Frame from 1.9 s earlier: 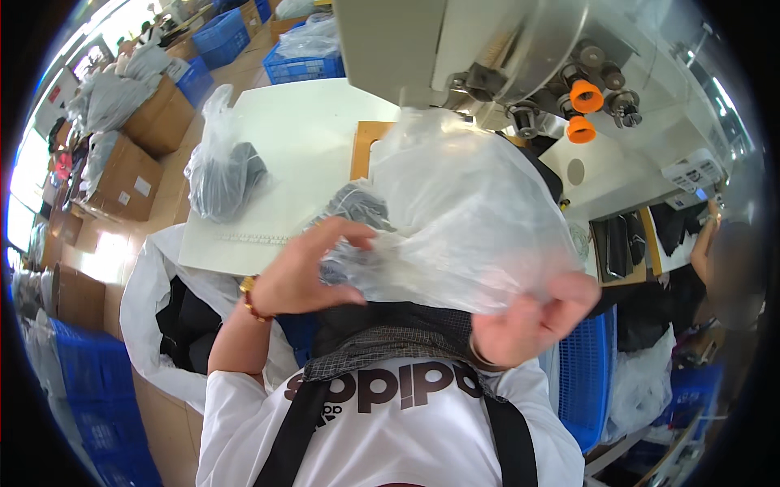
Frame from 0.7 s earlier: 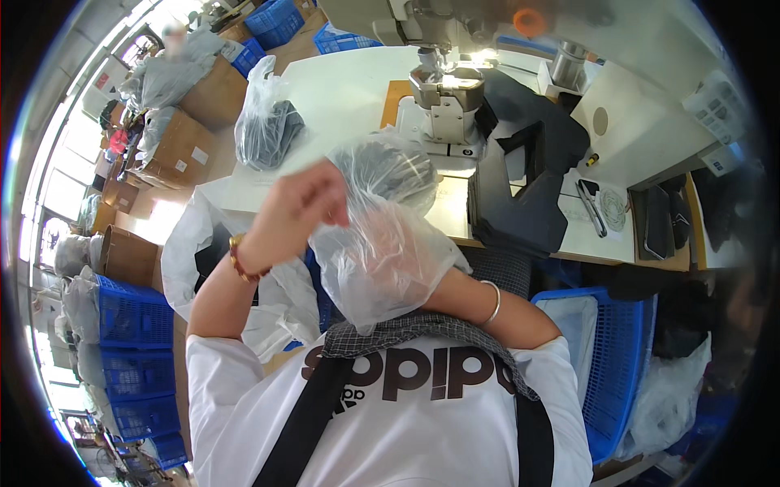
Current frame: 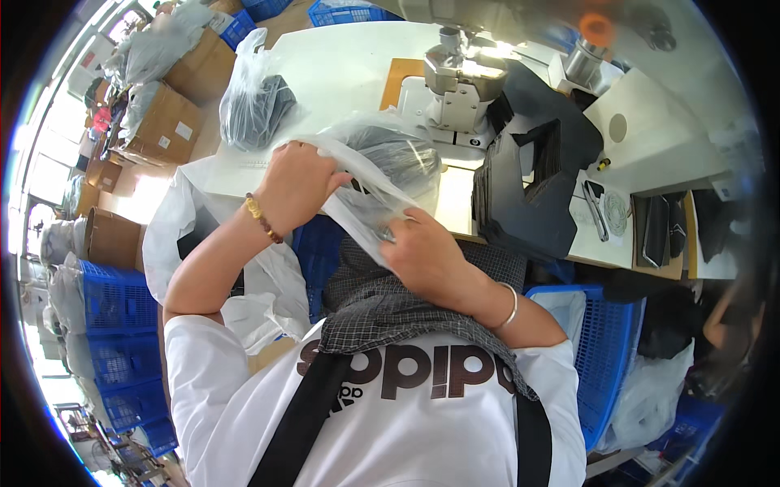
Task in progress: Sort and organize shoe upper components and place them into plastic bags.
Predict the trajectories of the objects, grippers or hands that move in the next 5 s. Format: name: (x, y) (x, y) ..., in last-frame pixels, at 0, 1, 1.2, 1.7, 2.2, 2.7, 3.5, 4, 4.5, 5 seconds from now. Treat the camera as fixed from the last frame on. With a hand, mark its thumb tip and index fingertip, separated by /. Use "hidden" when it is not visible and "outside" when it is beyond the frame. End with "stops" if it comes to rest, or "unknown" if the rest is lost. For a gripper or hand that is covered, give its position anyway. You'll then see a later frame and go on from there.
translucent plastic bag of dark components: (378, 183) (382, 167) (380, 160) (383, 164) (381, 153) stops
thick tied stack of black pieces: hidden (381, 190) (380, 188) (348, 164) (358, 162) (359, 177) (380, 209) (388, 212) (389, 195) (388, 193)
left hand: (339, 183)/(325, 174) (374, 210)/(356, 179) (376, 209)/(363, 169) (332, 193)/(330, 148) (328, 161)/(362, 149) (369, 215)/(364, 158) (392, 236)/(359, 195) (395, 236)/(369, 212) (402, 230)/(378, 173) (397, 233)/(374, 174)
right hand: (394, 259)/(390, 248) (409, 210)/(405, 178) (413, 191)/(401, 167) (399, 199)/(393, 162) (385, 192)/(393, 150) (396, 198)/(400, 165) (414, 196)/(416, 189) (423, 189)/(416, 186) (443, 188)/(430, 180) (437, 190)/(424, 180)

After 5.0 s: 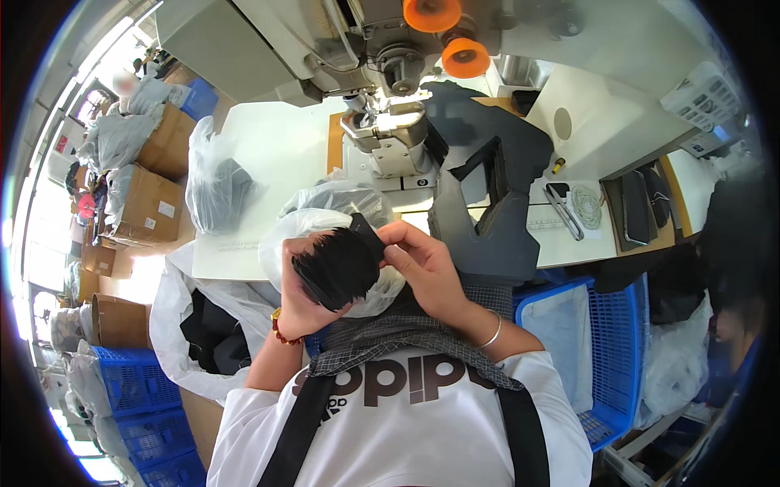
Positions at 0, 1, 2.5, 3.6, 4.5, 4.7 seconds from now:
translucent plastic bag of dark components: (331, 219) (331, 219) (291, 256) (196, 189) (206, 187) (194, 190)
thick tied stack of black pieces: (340, 263) (360, 253) hidden hidden hidden hidden
left hand: (359, 296)/(322, 249) (367, 294)/(348, 234) (346, 277)/(320, 219) (168, 177)/(172, 173) (194, 164)/(199, 170) (222, 152)/(220, 162)
right hand: (385, 249)/(371, 241) (404, 253)/(405, 250) (294, 287)/(284, 271) (340, 280)/(311, 255) (332, 284)/(304, 259) (330, 282)/(301, 257)

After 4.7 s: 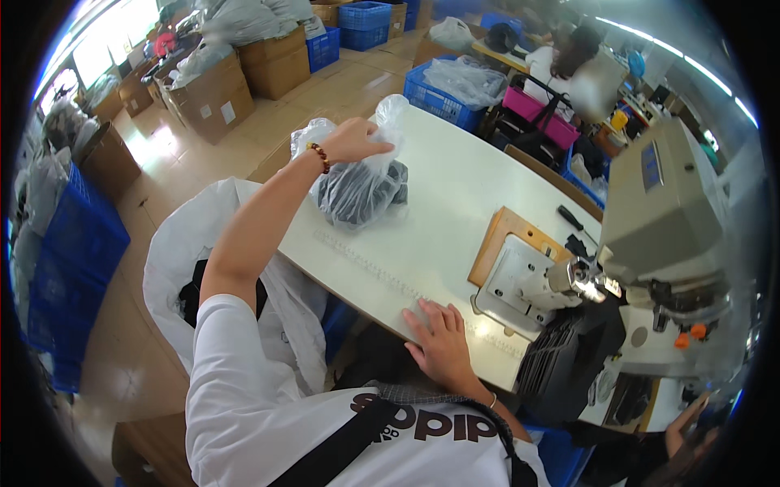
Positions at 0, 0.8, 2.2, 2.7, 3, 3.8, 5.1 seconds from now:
clear plastic bag: (362, 180) (456, 280) (430, 259) (479, 276) (460, 238) (465, 218) (306, 119)
left hand: (382, 144)/(366, 147) (522, 218)/(515, 223) (400, 150)/(383, 179) (504, 198)/(510, 178) (391, 221)/(370, 212) (352, 38)/(355, 41) (319, 149)/(338, 144)
right hand: (412, 345)/(409, 312) (474, 284)/(543, 245) (470, 200)/(488, 182) (459, 174)/(461, 182) (488, 148)/(461, 171) (491, 88)/(476, 112) (421, 91)/(402, 116)

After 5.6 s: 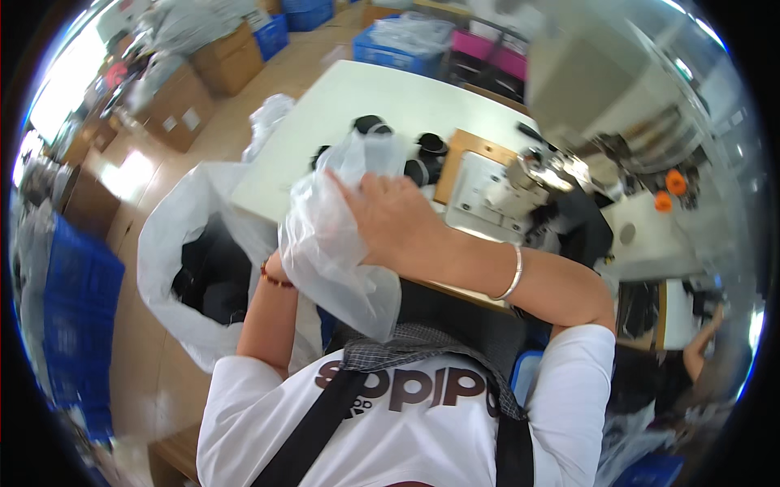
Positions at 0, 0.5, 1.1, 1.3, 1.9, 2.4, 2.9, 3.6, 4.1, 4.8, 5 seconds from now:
clear plastic bag: (341, 237) (524, 311) hidden hidden hidden hidden hidden hidden hidden hidden hidden
tied bundle of black pieces: (355, 158) (355, 158) (355, 158) (355, 158) (355, 158) (355, 158) (336, 153) stops
tied bundle of black pieces: (420, 170) (420, 170) (420, 170) (420, 170) (420, 170) (420, 170) (400, 173) stops
left hand: (336, 216)/(331, 176) (408, 294)/(446, 244) (330, 203)/(340, 169) (328, 179)/(335, 150) (370, 220)/(382, 178) (351, 170)/(342, 131) (343, 162)/(334, 136) stops
right hand: (363, 250)/(336, 169) (551, 318)/(561, 293) (485, 452)/(497, 454) (522, 450)/(523, 455) (457, 274)/(456, 259) (393, 223)/(412, 187) (398, 169)/(399, 165) (404, 138)/(405, 141) (321, 290)/(328, 283) (415, 179)/(417, 185) (428, 162)/(429, 169)

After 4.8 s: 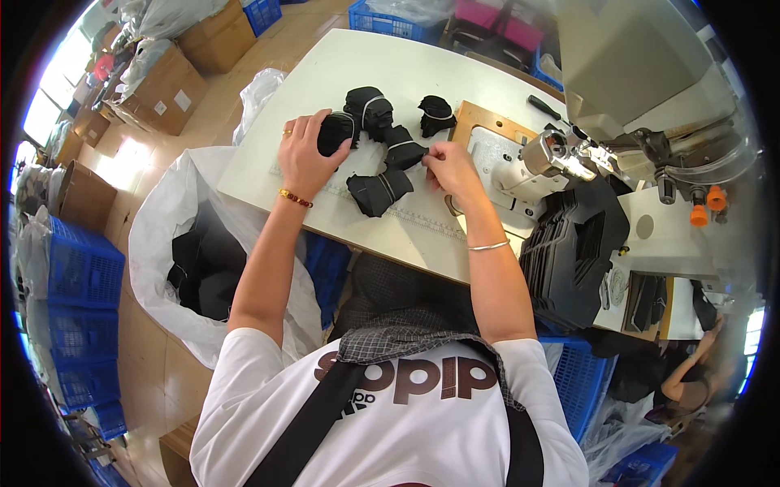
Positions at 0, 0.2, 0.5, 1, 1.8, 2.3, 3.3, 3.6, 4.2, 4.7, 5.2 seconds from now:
tied bundle of black pieces: (325, 154) (325, 154) (325, 154) (325, 154) (318, 162) (292, 165) (269, 157) (259, 157) (318, 199) hidden hidden
tied bundle of black pieces: (336, 133) (335, 133) (335, 135) (341, 132) (342, 131) (312, 128) (286, 115) (285, 123) (321, 147) (518, 66) hidden
tied bundle of black pieces: (379, 191) (379, 191) (379, 191) (379, 191) (363, 182) (322, 181) (285, 177) (294, 174) (354, 186) (489, 77) hidden
tied bundle of black pieces: (403, 147) (403, 147) (403, 147) (403, 147) (388, 146) (347, 141) (313, 134) (314, 134) (362, 140) (526, 103) hidden
left hand: (343, 139)/(330, 112) (341, 139)/(328, 112) (344, 141)/(329, 114) (352, 152)/(334, 100) (346, 123)/(346, 92) (317, 114)/(311, 127) (294, 124)/(291, 98) (280, 117)/(278, 104) (330, 146)/(322, 130) (534, 61)/(537, 51) (544, 103)/(535, 100)
right hand: (423, 159)/(425, 165) (437, 141)/(439, 149) (341, 231)/(343, 231) (336, 298)/(339, 289) (365, 209)/(387, 124) (332, 205)/(340, 135) (283, 207)/(300, 143) (297, 200)/(307, 147) (352, 202)/(370, 139) (496, 107)/(542, 95) (501, 115)/(535, 98)

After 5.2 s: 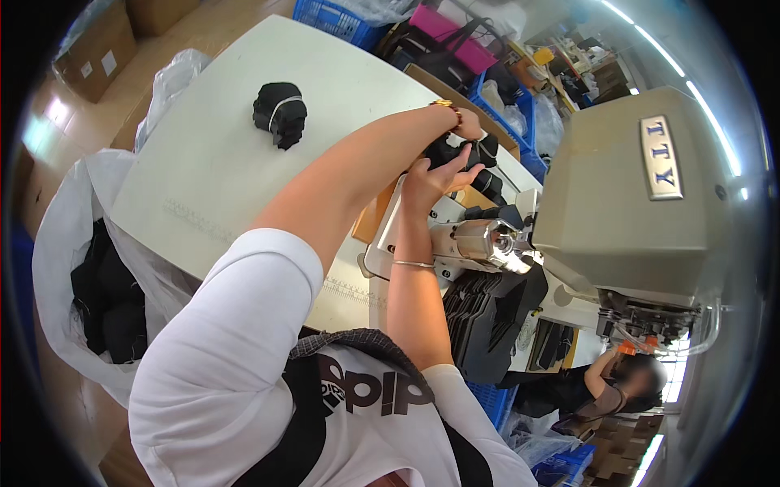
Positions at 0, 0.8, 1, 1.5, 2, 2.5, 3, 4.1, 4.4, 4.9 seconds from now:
large tied bundle of black pieces: (280, 113) (280, 113) (280, 113) (280, 113) (287, 126) (392, 91) (413, 120) (380, 81) (274, 118) (288, 309)
small tied bundle of black pieces: (360, 162) (360, 162) (360, 162) (360, 162) (360, 162) (360, 162) (360, 162) (364, 132) (392, 113) (414, 157)
left hand: (476, 143)/(467, 137) (436, 154)/(433, 133) (437, 156)/(436, 138) (382, 115)/(383, 86) (270, 140)/(293, 104) (396, 85)/(366, 68) (420, 114)/(394, 84) (376, 67)/(373, 58) (243, 106)/(261, 68) (243, 238)/(290, 219)
right hand: (430, 159)/(473, 148) (429, 164)/(452, 155) (422, 157)/(448, 145) (426, 159)/(447, 150) (391, 154)/(401, 139) (341, 318)/(339, 314) (349, 313)/(342, 309) (342, 149)/(351, 129) (369, 114)/(378, 111) (307, 268)/(312, 258)

